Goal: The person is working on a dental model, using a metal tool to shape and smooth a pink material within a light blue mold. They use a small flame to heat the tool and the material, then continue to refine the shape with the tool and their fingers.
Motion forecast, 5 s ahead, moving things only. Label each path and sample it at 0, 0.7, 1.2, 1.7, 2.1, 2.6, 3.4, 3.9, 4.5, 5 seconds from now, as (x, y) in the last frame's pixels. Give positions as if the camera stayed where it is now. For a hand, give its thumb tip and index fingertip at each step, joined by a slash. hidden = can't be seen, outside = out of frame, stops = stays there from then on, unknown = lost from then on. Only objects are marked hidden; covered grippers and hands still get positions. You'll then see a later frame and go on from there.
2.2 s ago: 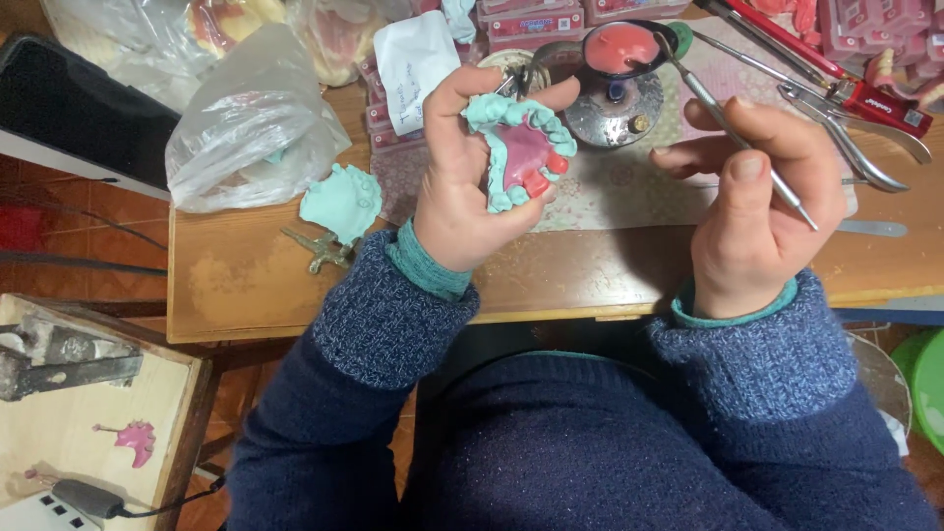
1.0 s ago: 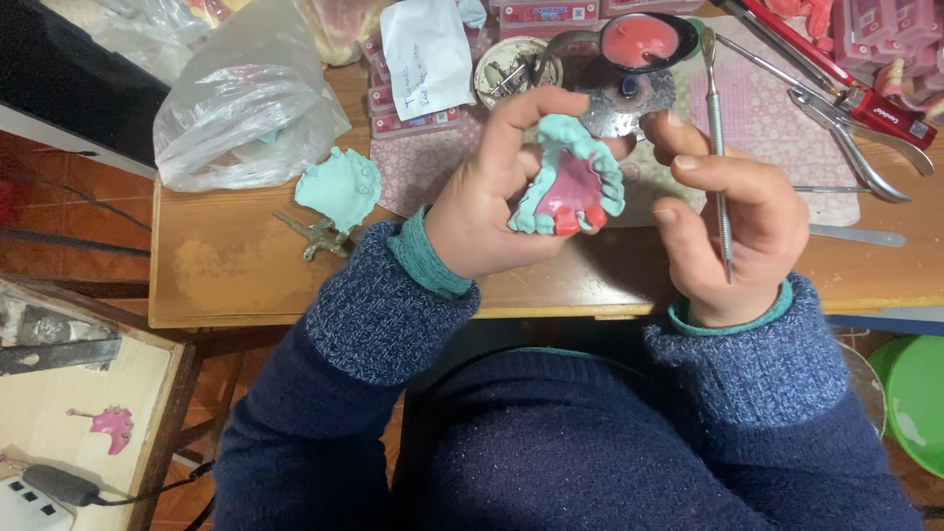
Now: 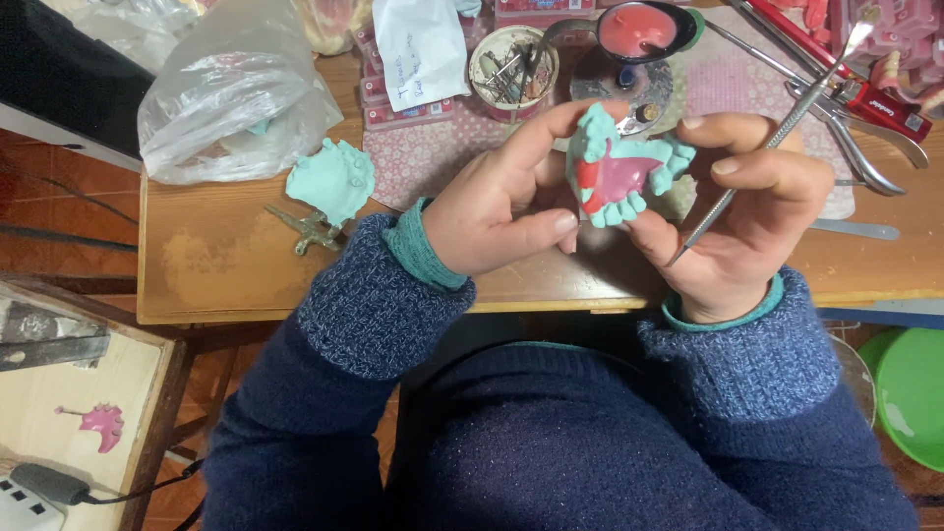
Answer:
light blue dental model with teeth: (622, 167) (581, 159) (563, 151) (568, 156) (581, 182) (603, 142) (598, 144) (598, 144) (591, 141) (588, 136)
pink denture plate with red wax blocks: (615, 180) (573, 169) (547, 150) (575, 163) (578, 200) (599, 153) (595, 155) (595, 156) (592, 150) (587, 151)
metal wax spatula: (769, 148) (685, 169) (695, 189) (735, 124) (739, 128) (767, 69) (769, 67) (764, 72) (752, 135) (697, 183)
left hand: (570, 222)/(594, 115) (600, 206)/(584, 105) (561, 175)/(564, 106) (565, 179)/(558, 114) (565, 190)/(579, 102) (591, 163)/(587, 81) (588, 164)/(584, 89) (589, 164)/(587, 91) (583, 165)/(570, 92) (581, 160)/(563, 94)
right hand: (630, 225)/(736, 171) (583, 209)/(644, 195) (632, 219)/(672, 170) (743, 106)/(717, 116) (779, 100)/(721, 120) (803, 55)/(761, 70) (820, 56)/(763, 60) (806, 58)/(756, 66) (806, 129)/(746, 132) (731, 192)/(703, 174)

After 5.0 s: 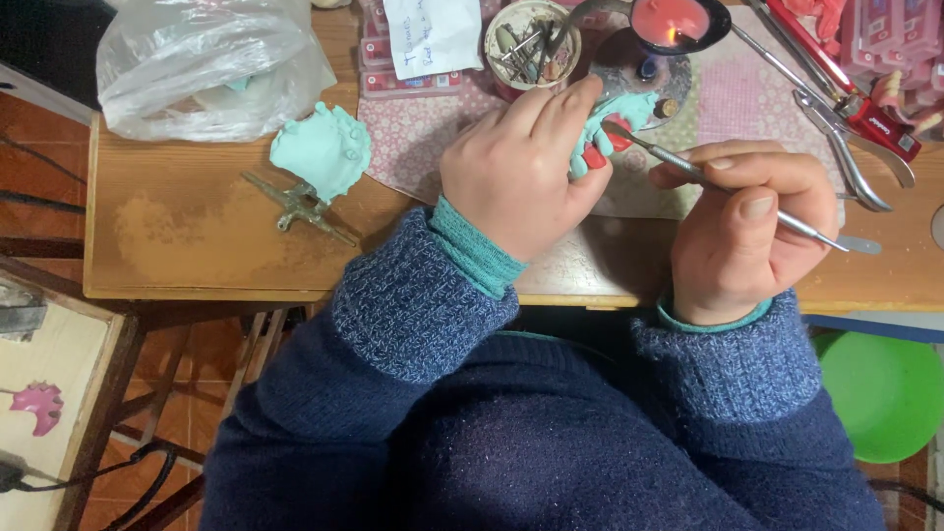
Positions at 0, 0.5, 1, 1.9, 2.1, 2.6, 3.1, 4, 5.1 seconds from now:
light blue dental model with teeth: (611, 125) (608, 126) (609, 131) (608, 127) (606, 127) (606, 126) (608, 126) (606, 127) (632, 135)
metal wax spatula: (726, 187) (722, 190) (782, 83) (721, 187) (712, 195) (701, 219) (713, 225) (738, 200) (833, 129)
left hand: (598, 150)/(591, 76) (598, 150)/(590, 80) (599, 149)/(595, 82) (595, 148)/(589, 86) (594, 147)/(587, 87) (594, 149)/(588, 87) (594, 152)/(588, 84) (592, 144)/(586, 90) (603, 151)/(612, 90)
right hand: (767, 202)/(729, 178) (753, 213)/(718, 182) (829, 82)/(774, 86) (759, 212)/(717, 181) (743, 224)/(705, 180) (708, 242)/(685, 195) (715, 253)/(706, 204) (734, 247)/(728, 186) (849, 135)/(830, 99)

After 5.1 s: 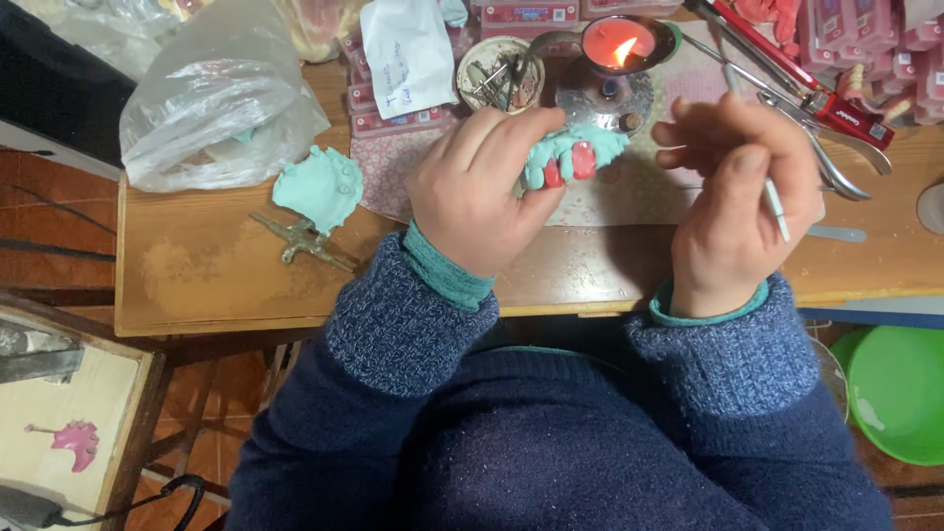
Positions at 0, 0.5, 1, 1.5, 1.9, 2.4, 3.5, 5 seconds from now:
light blue dental model with teeth: (575, 153) (587, 177) (582, 184) (614, 210) (616, 208) (611, 211) (626, 169) (612, 169)
pink denture plate with red wax blocks: (571, 165) (582, 196) (611, 210) (619, 229) (620, 223) (612, 230) (632, 177) (608, 183)
metal wax spatula: (751, 133) (675, 153) (639, 167) (608, 154) hidden hidden (626, 117) hidden
left hand: (554, 170)/(549, 116) (570, 182)/(566, 119) (574, 185)/(555, 123) (590, 210)/(596, 160) (583, 208)/(592, 174) (587, 213)/(588, 185) (622, 254)/(603, 189) (600, 217)/(600, 173)
right hand: (763, 137)/(746, 106) (613, 208)/(654, 156) (663, 203)/(646, 165) (674, 169)/(644, 177) (678, 157)/(638, 178) (659, 175)/(631, 185) (695, 142)/(659, 153) (672, 170)/(642, 161)

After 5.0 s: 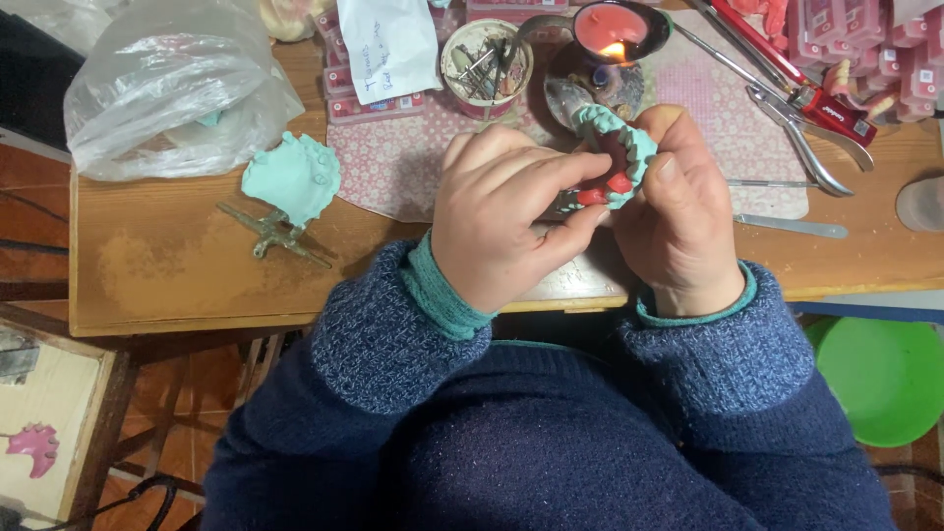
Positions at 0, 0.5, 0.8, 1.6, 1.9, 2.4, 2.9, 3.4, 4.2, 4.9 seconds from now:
light blue dental model with teeth: (611, 158) (603, 161) (596, 168) (494, 206) (517, 205) stops
pink denture plate with red wax blocks: (606, 173) (600, 172) (560, 164) (425, 146) (454, 172) (467, 184) (464, 178) (507, 100) (530, 51) (550, 105)
metal wax spatula: hidden hidden hidden (540, 188) (601, 188) (681, 68) (678, 79) (701, 120) (742, 119) (714, 121)
round metal alcohol burner: (594, 90) (594, 90) (594, 90) (594, 90) (594, 90) (594, 90) (598, 86) (595, 124) (607, 115) (607, 115)
left hand: (598, 208)/(600, 162) (585, 203)/(588, 161) (547, 186)/(542, 145) (419, 174)/(404, 139) (451, 189)/(448, 168) (461, 216)/(456, 188) (447, 195)/(445, 185) (456, 113)/(454, 99) (493, 38)/(495, 37) (517, 80)/(523, 75)
right hand: (672, 159)/(640, 150) (665, 166)/(632, 148) (653, 167)/(627, 143) (514, 226)/(534, 205) (573, 215)/(605, 211) (580, 163)/(653, 59) (587, 141)/(665, 84) (599, 192)/(687, 112) (739, 119)/(720, 81) (740, 101)/(680, 112)

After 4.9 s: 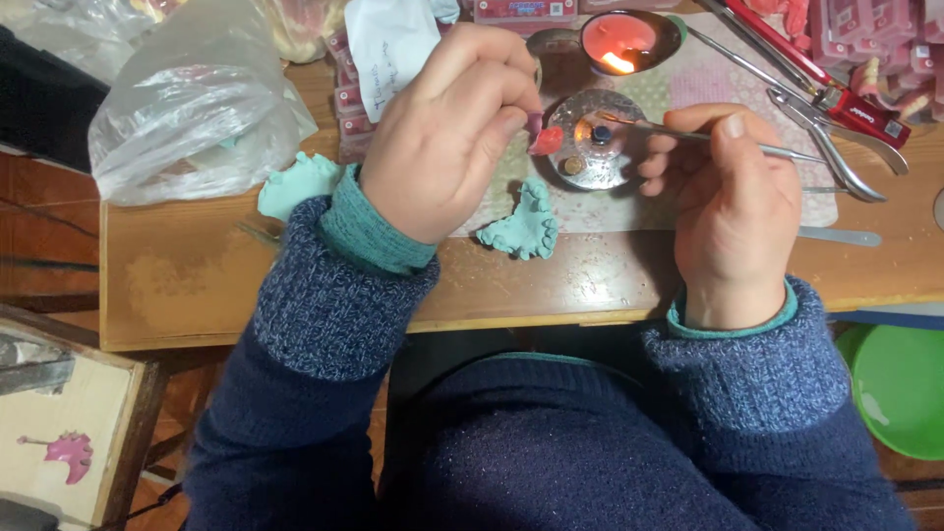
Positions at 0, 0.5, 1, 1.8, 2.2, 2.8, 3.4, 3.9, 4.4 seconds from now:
pink denture plate with red wax blocks: (543, 136) (549, 133) (550, 150) (535, 134) (544, 134) (546, 140) (546, 142) (547, 144) (556, 160)
metal wax spatula: (711, 139) (714, 146) (710, 147) (716, 146) (720, 146) (720, 148) (719, 149) (717, 147) (703, 174)
left hand: (511, 114)/(516, 110) (513, 134)/(523, 136) (518, 159)/(541, 156) (514, 106)/(514, 102) (521, 109)/(517, 97) (529, 121)/(524, 110) (532, 121)/(526, 111) (535, 126)/(529, 114) (541, 139)/(536, 127)
right hand: (735, 119)/(678, 130) (731, 134)/(696, 135) (719, 147)/(698, 128) (725, 131)/(697, 135) (735, 137)/(702, 137) (734, 141)/(706, 137) (731, 142)/(704, 134) (732, 140)/(706, 135) (743, 165)/(699, 176)

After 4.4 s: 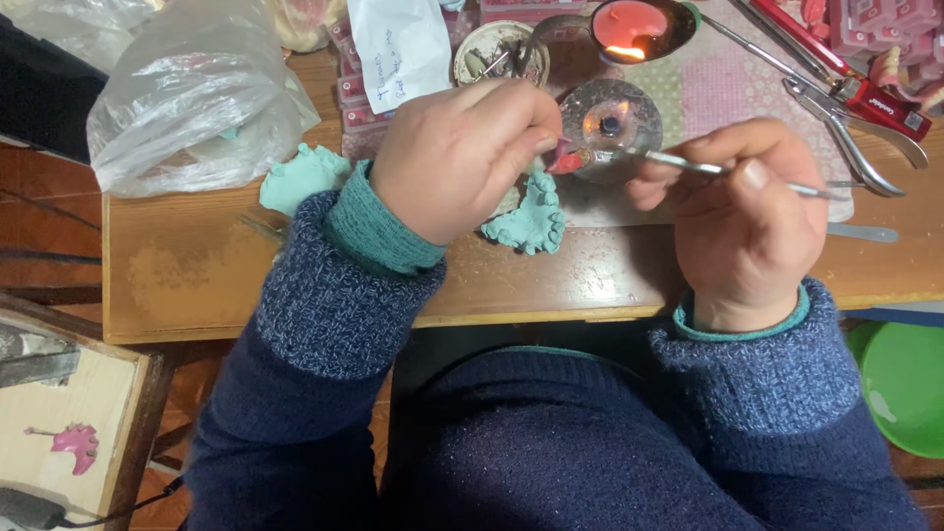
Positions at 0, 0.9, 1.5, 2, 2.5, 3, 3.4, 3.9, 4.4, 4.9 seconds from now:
pink denture plate with red wax blocks: (563, 156) (562, 168) (563, 170) stops
metal wax spatula: (715, 171) (682, 190) (688, 189) (702, 185) (699, 193) (701, 188) (688, 190) (702, 184) (700, 190) (683, 192)
right hand: (757, 162)/(711, 173) (709, 189)/(667, 191) (714, 188)/(675, 189) (723, 183)/(678, 190) (734, 184)/(689, 187) (724, 185)/(682, 191) (713, 187)/(673, 192) (727, 186)/(689, 191) (729, 187)/(687, 192) (709, 190)/(671, 193)

